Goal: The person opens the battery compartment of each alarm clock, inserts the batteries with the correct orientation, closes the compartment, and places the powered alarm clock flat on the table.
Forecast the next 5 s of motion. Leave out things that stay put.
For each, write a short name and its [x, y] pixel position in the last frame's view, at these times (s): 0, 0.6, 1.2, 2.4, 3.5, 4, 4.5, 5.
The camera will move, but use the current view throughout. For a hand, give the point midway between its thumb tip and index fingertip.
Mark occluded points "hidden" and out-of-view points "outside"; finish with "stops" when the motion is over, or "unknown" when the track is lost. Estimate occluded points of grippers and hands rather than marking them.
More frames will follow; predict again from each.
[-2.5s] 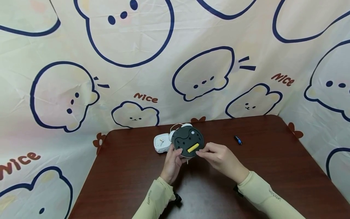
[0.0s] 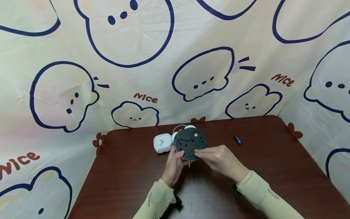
right hand: [195, 157] [194, 158] [194, 158] [192, 157] [188, 147] [186, 147] [191, 142] [189, 147]

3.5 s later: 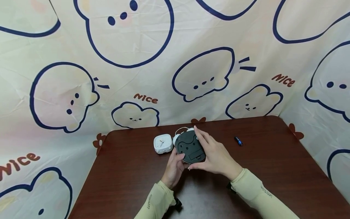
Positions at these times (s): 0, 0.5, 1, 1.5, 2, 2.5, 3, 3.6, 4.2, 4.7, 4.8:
white twin-bell alarm clock: [190, 145] [191, 147] [193, 145] [192, 149] [190, 149] [193, 153] [193, 151] [192, 152] [191, 151] [193, 151] [194, 151]
right hand: [188, 147] [186, 148] [192, 143] [189, 147] [189, 151] [188, 156] [191, 151] [191, 152] [193, 145] stops

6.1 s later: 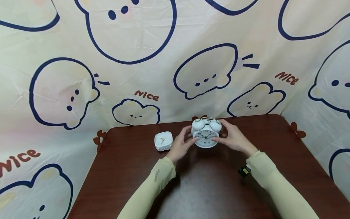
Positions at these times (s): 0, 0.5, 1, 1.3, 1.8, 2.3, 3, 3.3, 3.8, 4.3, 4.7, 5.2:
white twin-bell alarm clock: [206, 134] [212, 119] [216, 115] [216, 117] stops
left hand: [192, 132] [200, 120] [202, 115] [203, 116] [203, 117] [204, 119] [205, 121] [204, 121] [205, 121] [205, 121] [202, 122] [184, 123]
right hand: [209, 131] [215, 117] [218, 114] [218, 116] [218, 117] [218, 116] [218, 116] [217, 116] [217, 116] [217, 114] [214, 110] [192, 113]

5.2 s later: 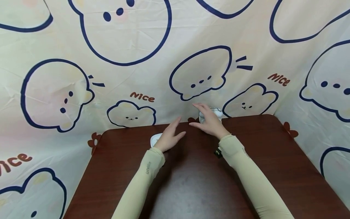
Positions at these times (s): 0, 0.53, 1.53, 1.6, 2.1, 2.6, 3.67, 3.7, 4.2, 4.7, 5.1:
small white square alarm clock: [156, 140] [156, 140] [161, 143] [161, 143] [167, 139] [185, 143] [195, 147] stops
left hand: [180, 124] [152, 134] [152, 144] [152, 144] [159, 141] [176, 145] [184, 148] [184, 148] [184, 149] [184, 149] [183, 146]
right hand: [188, 114] [169, 127] [163, 142] [163, 142] [170, 138] [189, 143] [198, 147] stops

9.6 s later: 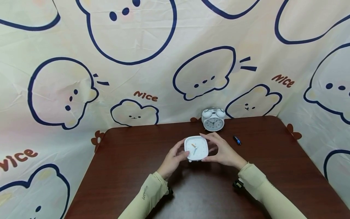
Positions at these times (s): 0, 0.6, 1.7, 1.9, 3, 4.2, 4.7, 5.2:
left hand: [185, 145] [184, 145] [184, 145] [186, 146] [187, 150] [185, 148] [190, 152] [192, 152]

